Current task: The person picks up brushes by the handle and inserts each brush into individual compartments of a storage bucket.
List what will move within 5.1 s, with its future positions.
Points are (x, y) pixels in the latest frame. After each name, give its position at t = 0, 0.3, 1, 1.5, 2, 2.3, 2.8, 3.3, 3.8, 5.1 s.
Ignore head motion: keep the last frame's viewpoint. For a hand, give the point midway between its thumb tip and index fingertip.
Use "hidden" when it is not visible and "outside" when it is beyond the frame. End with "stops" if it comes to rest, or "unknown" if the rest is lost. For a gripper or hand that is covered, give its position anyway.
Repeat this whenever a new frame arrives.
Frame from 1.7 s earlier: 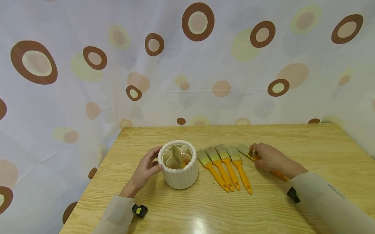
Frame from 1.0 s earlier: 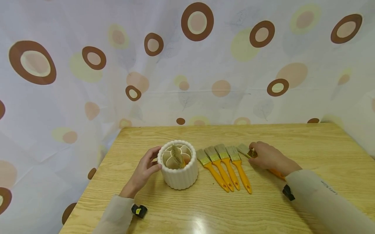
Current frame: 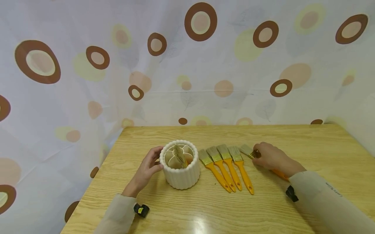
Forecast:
orange-handled paintbrush: (264, 162) (264, 161) (264, 161) (265, 158) (266, 156) (265, 155) (263, 154) (261, 153) (259, 153) (254, 150)
right hand: (254, 156) (254, 156) (255, 153) (256, 150) (257, 148) (257, 147) (256, 146) (254, 146) (253, 145) (249, 143)

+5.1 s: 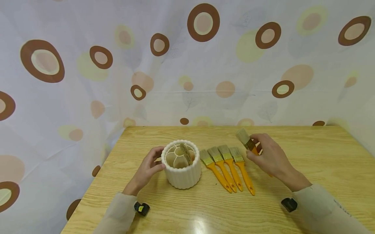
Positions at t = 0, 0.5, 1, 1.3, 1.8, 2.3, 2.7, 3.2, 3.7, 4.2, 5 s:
orange-handled paintbrush: (255, 151) (252, 149) (247, 147) (245, 147) (240, 146) (234, 145) (226, 145) (220, 145) (213, 146) (204, 146) (190, 144)
right hand: (250, 143) (248, 141) (243, 139) (241, 139) (236, 139) (230, 139) (223, 140) (217, 141) (212, 141) (205, 142) (192, 141)

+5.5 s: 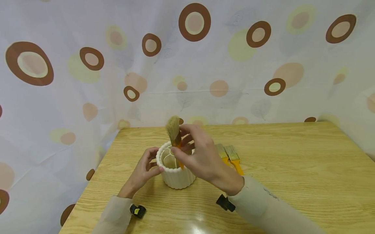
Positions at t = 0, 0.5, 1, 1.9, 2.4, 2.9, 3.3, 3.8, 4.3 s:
orange-handled paintbrush: (178, 144) (177, 143) (177, 147) (179, 155) (179, 155) (180, 156) stops
right hand: (179, 139) (178, 137) (178, 139) (177, 147) (180, 148) (182, 150) (184, 152) (184, 154) (184, 156)

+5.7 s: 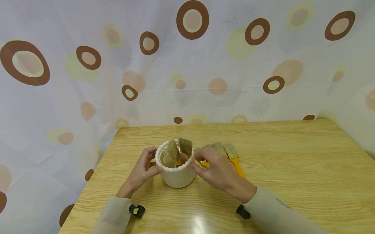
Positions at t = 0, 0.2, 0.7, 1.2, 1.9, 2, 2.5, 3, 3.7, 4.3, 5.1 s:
right hand: (197, 162) (199, 161) (206, 158) (214, 155) (218, 154) (219, 154) (223, 151) (227, 148) (230, 145) (232, 147) (233, 149)

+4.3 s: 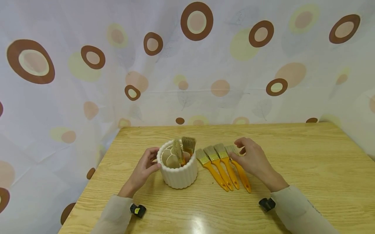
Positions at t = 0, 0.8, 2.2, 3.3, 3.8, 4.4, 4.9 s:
orange-handled paintbrush: (239, 167) (239, 167) (239, 167) (239, 167) (241, 166) (244, 164) (247, 163)
right hand: (234, 148) (235, 150) (236, 152) (235, 157) (237, 157) (241, 158) (244, 157)

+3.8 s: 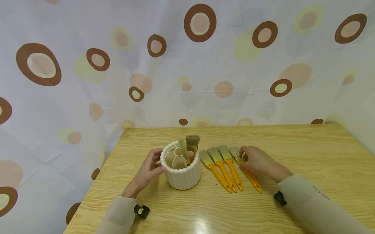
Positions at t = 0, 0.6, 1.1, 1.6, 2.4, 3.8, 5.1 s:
orange-handled paintbrush: (245, 167) (248, 166) (251, 165) (253, 164) (253, 164) (254, 163) (255, 158)
right hand: (241, 159) (245, 159) (247, 158) (249, 157) (246, 157) (247, 156) (247, 151)

